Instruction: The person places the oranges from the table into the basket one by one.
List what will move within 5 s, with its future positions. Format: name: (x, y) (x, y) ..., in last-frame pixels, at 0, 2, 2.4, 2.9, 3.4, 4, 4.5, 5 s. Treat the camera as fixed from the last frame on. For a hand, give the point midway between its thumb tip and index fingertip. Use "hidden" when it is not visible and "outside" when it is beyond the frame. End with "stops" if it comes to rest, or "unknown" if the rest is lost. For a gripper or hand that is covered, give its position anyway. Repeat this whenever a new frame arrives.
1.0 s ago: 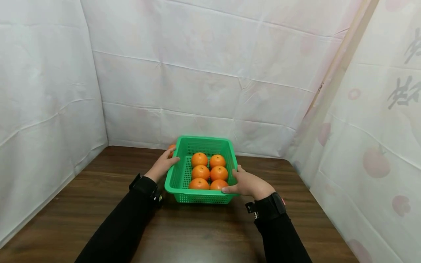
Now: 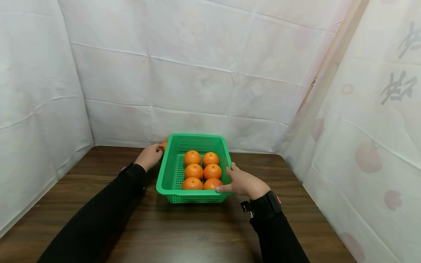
orange: (164, 147) (152, 169) (151, 172) (151, 176) (148, 178) (149, 174) (149, 157) (161, 142)
left hand: (161, 149) (161, 165) (158, 171) (158, 174) (156, 181) (153, 178) (154, 160) (163, 144)

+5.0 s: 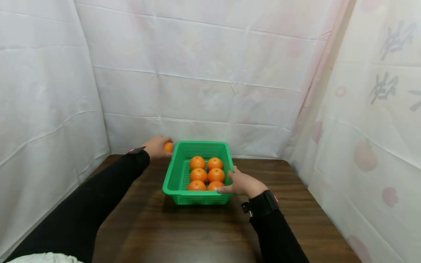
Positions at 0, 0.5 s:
orange: (168, 148) (179, 143)
left hand: (170, 149) (179, 143)

